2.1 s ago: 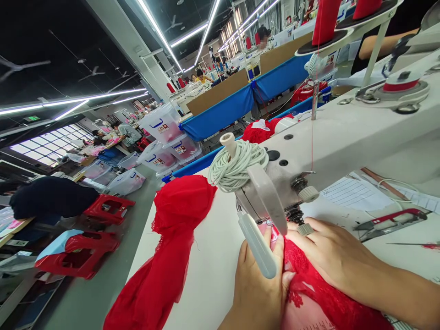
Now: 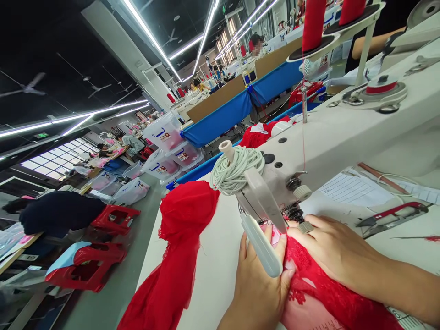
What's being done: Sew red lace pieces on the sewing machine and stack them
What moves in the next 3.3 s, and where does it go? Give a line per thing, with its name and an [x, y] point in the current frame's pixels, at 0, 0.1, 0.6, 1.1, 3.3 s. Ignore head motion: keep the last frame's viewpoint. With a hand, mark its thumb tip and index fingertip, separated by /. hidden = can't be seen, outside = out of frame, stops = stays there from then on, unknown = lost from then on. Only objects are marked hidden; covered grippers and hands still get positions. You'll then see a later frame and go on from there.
red lace piece: [323, 293] [324, 294] [327, 293] [339, 307] [332, 294]
left hand: [289, 265]/[284, 236] [290, 266]/[284, 236] [314, 302]/[282, 239] [313, 299]/[288, 242] [317, 303]/[289, 242]
right hand: [308, 236]/[292, 238] [309, 235]/[292, 237] [305, 245]/[297, 249] [307, 242]/[298, 246] [304, 241]/[300, 248]

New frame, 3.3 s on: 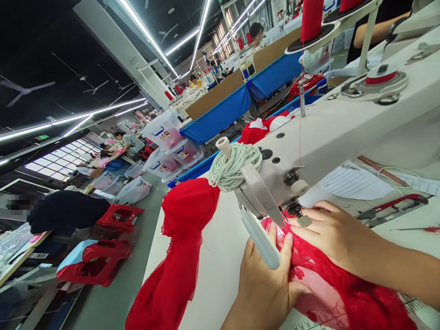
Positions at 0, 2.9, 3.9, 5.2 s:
red lace piece: [330, 284] [324, 269] [325, 270] [322, 267]
left hand: [316, 293]/[289, 236] [301, 269]/[286, 234] [320, 301]/[285, 237] [317, 290]/[287, 233]
right hand: [303, 235]/[299, 241] [304, 239]/[310, 252] [305, 229]/[311, 247] unknown

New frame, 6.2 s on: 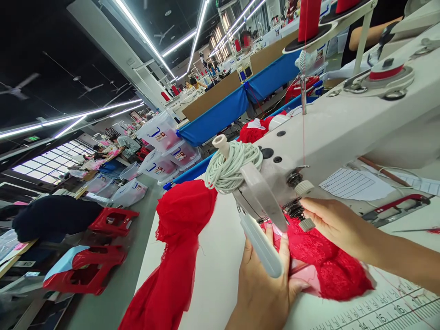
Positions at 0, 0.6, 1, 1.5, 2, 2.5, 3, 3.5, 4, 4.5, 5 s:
red lace piece: [320, 260] [320, 262] [320, 263] [319, 263] [314, 297] [328, 309] [339, 320] [339, 323] [335, 316] [327, 315] outside
left hand: [312, 284]/[285, 236] [312, 284]/[286, 238] [313, 284]/[286, 238] [311, 284]/[286, 238] outside/[302, 311] [275, 272]/[274, 275] [305, 291]/[295, 294] [310, 295]/[300, 303] [294, 276]/[289, 280] [300, 278]/[301, 296] outside/[259, 279]

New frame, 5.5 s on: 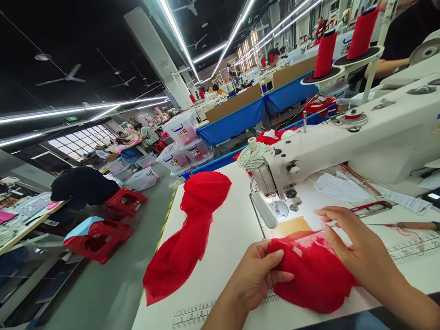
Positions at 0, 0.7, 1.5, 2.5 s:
red lace piece: [311, 272] [312, 268] [303, 256] [291, 253]
red-handled scissors: [368, 208] [368, 208] [368, 208] [312, 241]
left hand: [290, 251]/[293, 248] [296, 242]/[297, 235] [283, 235]/[278, 230] [282, 231]/[280, 228]
right hand: [322, 224]/[314, 215] [317, 243]/[312, 231] [342, 227]/[332, 227] [321, 247]/[301, 229]

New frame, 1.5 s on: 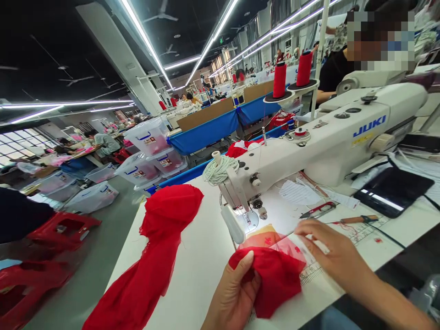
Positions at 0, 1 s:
red lace piece: [272, 270] [259, 270]
red-handled scissors: [319, 210] [274, 253]
right hand: [301, 234]/[294, 235] [285, 258]/[267, 242]

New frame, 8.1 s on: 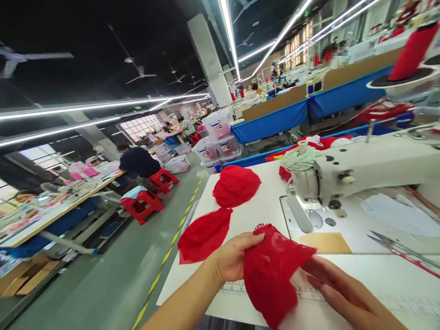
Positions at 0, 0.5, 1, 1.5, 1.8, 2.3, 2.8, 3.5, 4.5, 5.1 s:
red lace piece: [275, 273] [303, 277] [339, 292] [357, 300] [356, 299] [341, 290] [315, 263] [309, 247] [344, 294] [349, 286]
red-handled scissors: [406, 252] [406, 252] [406, 252] [406, 252] [406, 252] [406, 252] [406, 252] [406, 252] [406, 252] [400, 245]
left hand: [265, 233]/[271, 242] [287, 232]/[292, 238] [318, 260]/[315, 257] [331, 250]/[321, 250] [333, 253]/[326, 250] [310, 245]/[309, 251] [305, 248]/[298, 241] [289, 223]/[293, 221] [334, 255]/[337, 263] [320, 237]/[316, 241]
right hand: [317, 274]/[296, 257] [327, 249]/[316, 239] [330, 250]/[315, 240] [331, 237]/[324, 246] [330, 238]/[330, 252] [327, 244]/[315, 233] [326, 239]/[312, 229] [330, 240]/[321, 226] [332, 250]/[330, 252] [395, 251]/[390, 242]

